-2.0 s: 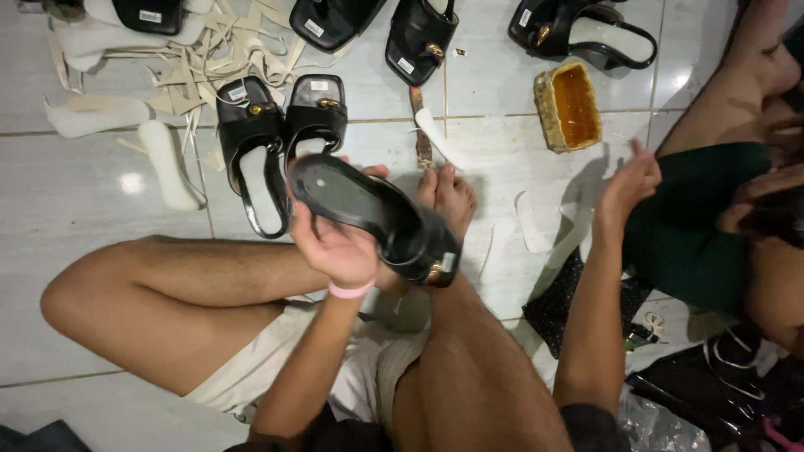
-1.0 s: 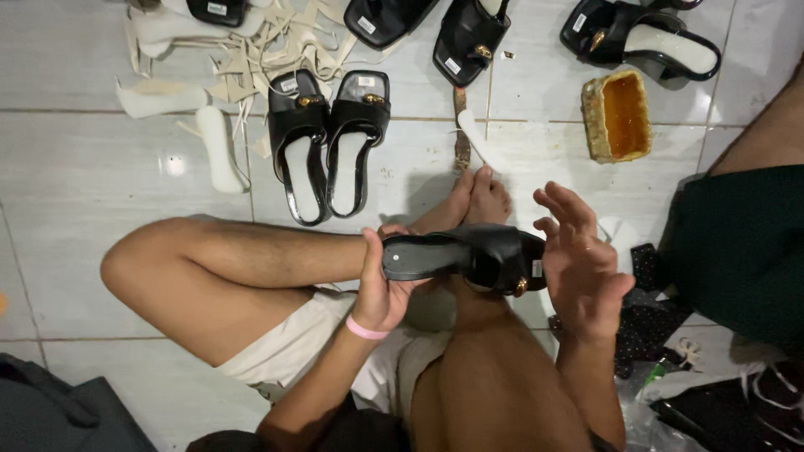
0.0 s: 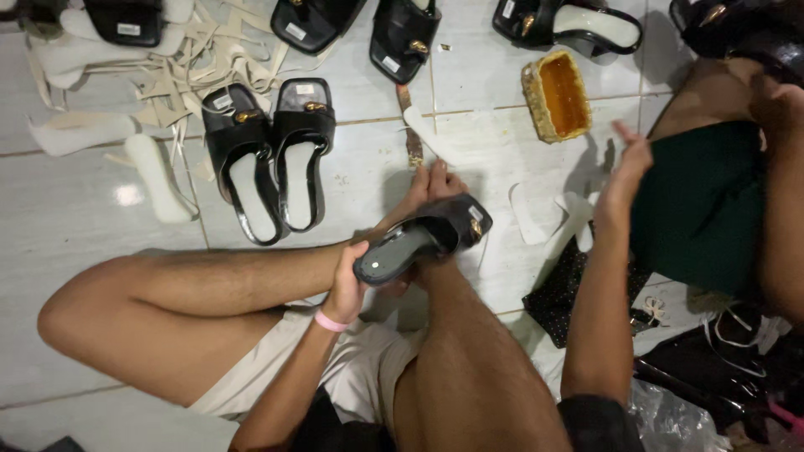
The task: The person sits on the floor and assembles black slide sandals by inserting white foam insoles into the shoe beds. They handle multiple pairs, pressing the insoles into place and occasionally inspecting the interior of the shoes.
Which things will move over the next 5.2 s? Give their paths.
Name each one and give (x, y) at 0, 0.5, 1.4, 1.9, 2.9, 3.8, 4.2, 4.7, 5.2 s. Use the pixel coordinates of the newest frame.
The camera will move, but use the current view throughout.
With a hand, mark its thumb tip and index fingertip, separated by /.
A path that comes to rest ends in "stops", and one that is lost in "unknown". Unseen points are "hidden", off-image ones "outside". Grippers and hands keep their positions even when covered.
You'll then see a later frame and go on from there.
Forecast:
black slide sandal with gold ornament: (425, 239) (436, 176) (449, 153) (444, 151) (453, 151) (453, 170) (413, 223) (409, 254) (395, 247)
left hand: (359, 242)/(390, 250) (377, 247)/(413, 205) (367, 243)/(425, 206) (353, 234)/(420, 205) (358, 227)/(421, 200) (339, 209)/(419, 191) (295, 123)/(391, 158) (377, 179)/(405, 166) (371, 179)/(385, 167)
right hand: (651, 128)/(617, 120) (574, 252)/(508, 236) (462, 232)/(432, 200) (455, 230)/(428, 200) (466, 212)/(437, 181) (435, 269)/(407, 225) (509, 199)/(503, 135) (496, 198)/(493, 162) (559, 109)/(550, 96)

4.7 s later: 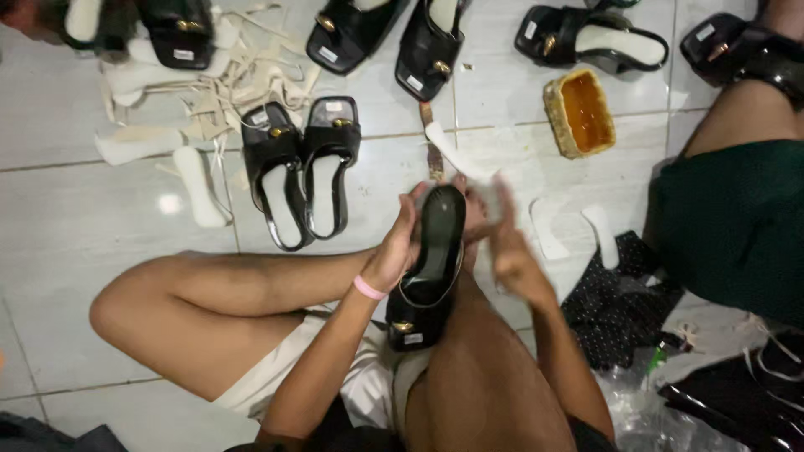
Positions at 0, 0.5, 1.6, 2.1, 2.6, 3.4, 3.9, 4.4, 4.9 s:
left hand: (400, 191)/(428, 180) (394, 192)/(409, 181) (407, 252)/(405, 206) (404, 288)/(426, 207) (409, 300)/(423, 208) (401, 291)/(415, 208) (400, 296)/(423, 210) stops
right hand: (517, 213)/(515, 178) (584, 126)/(575, 114) (641, 224)/(614, 172) (491, 235)/(464, 192) (493, 239)/(474, 191) (486, 240)/(469, 188) (487, 226)/(461, 187) (493, 237)/(472, 189) (485, 222)/(453, 192)

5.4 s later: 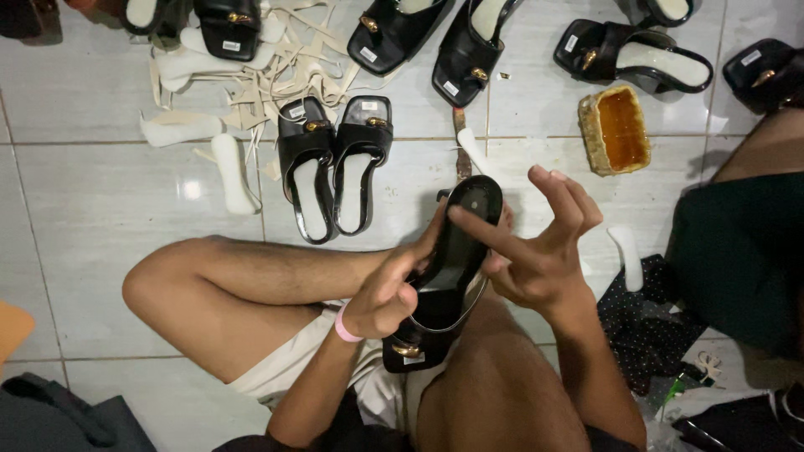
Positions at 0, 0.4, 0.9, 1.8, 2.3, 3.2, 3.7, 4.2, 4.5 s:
black slide sandal with gold ornament: (443, 276) (438, 270) (451, 278) (461, 267) (469, 271) stops
left hand: (411, 291)/(444, 209) (375, 236)/(443, 204) (409, 266)/(439, 260) (417, 254)/(471, 220) (434, 265)/(499, 215) (440, 269)/(497, 222) (437, 266)/(488, 210) (440, 270)/(494, 223) (441, 260)/(497, 204)
right hand: (484, 258)/(462, 211) (635, 166)/(620, 142) (619, 161)/(609, 150) (695, 248)/(651, 206) (557, 285)/(510, 230) (565, 258)/(534, 211) (555, 267)/(529, 210) (558, 292)/(523, 222) (530, 316)/(496, 269)

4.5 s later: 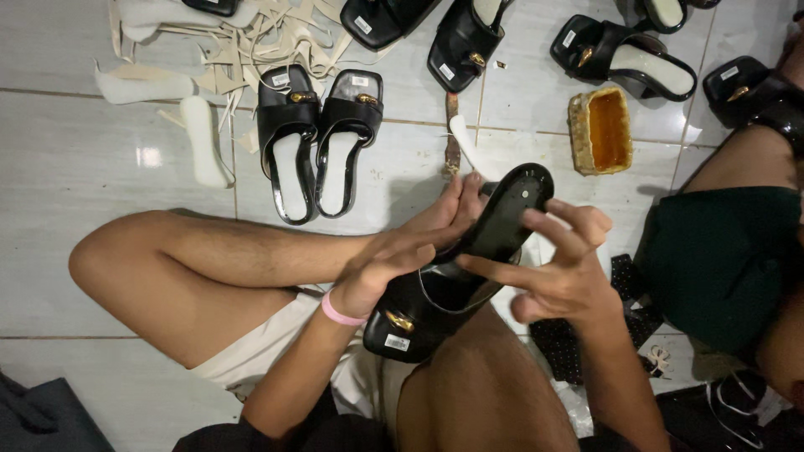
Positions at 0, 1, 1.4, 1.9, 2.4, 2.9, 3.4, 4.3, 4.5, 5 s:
black slide sandal with gold ornament: (456, 266) (459, 270) (458, 271) (456, 264) (399, 204) (405, 229) (408, 232) (427, 224) stops
left hand: (430, 250)/(488, 196) (405, 230)/(479, 203) (431, 278)/(476, 206) (400, 186)/(466, 181) (310, 189)/(368, 135) (314, 195)/(391, 158) (317, 204)/(388, 160) (343, 179)/(423, 153) (345, 173)/(427, 149) (348, 171)/(428, 148)
right hand: (510, 310)/(478, 261) (532, 283)/(510, 213) (547, 242)/(544, 190) (703, 246)/(670, 162) (561, 238)/(524, 190) (597, 176)/(592, 159) (600, 164)/(587, 156) (505, 288)/(472, 251) (482, 257)/(456, 218) (472, 262)/(456, 224)

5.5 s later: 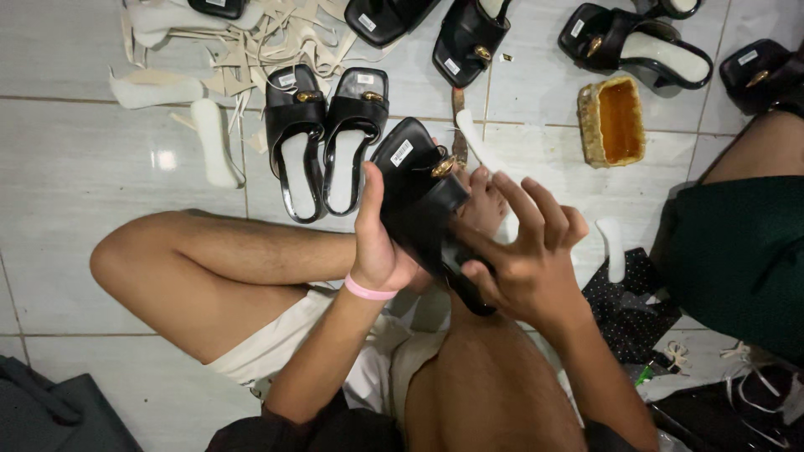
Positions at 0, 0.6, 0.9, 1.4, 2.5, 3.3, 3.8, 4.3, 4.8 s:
left hand: (359, 165)/(438, 147) (367, 158)/(455, 166) (370, 158)/(453, 161) (377, 156)/(462, 156) (355, 160)/(440, 146) (352, 161)/(436, 144) (382, 189)/(460, 176) (454, 243)/(466, 211) (444, 232)/(445, 186)
right hand: (458, 259)/(457, 224) (483, 285)/(469, 244) (483, 278)/(465, 232) (487, 272)/(471, 234) (463, 253)/(460, 212) (477, 298)/(468, 254) (646, 194)/(650, 169) (615, 140)/(599, 132) (738, 177)/(722, 151)

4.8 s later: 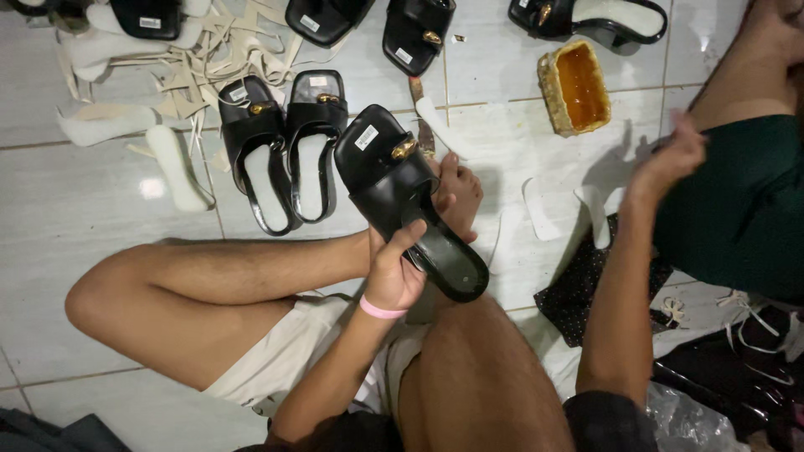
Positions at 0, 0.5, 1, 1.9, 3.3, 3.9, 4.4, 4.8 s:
black slide sandal with gold ornament: (407, 203) (415, 204) (418, 203) (415, 203) (412, 197) (423, 191) (443, 197) (444, 198)
left hand: (423, 224)/(418, 178) (373, 207)/(427, 172) (362, 208)/(429, 168) (358, 207)/(409, 173) (360, 209)/(417, 176) (365, 196)/(439, 175) (415, 190)/(475, 195) (404, 190)/(478, 193)
right hand: (711, 126)/(694, 101) (492, 255)/(455, 217) (465, 225)/(452, 193) (441, 227)/(443, 197) (419, 271)/(431, 237) (454, 275)/(448, 232) (592, 111)/(581, 103) (612, 109)/(601, 102)

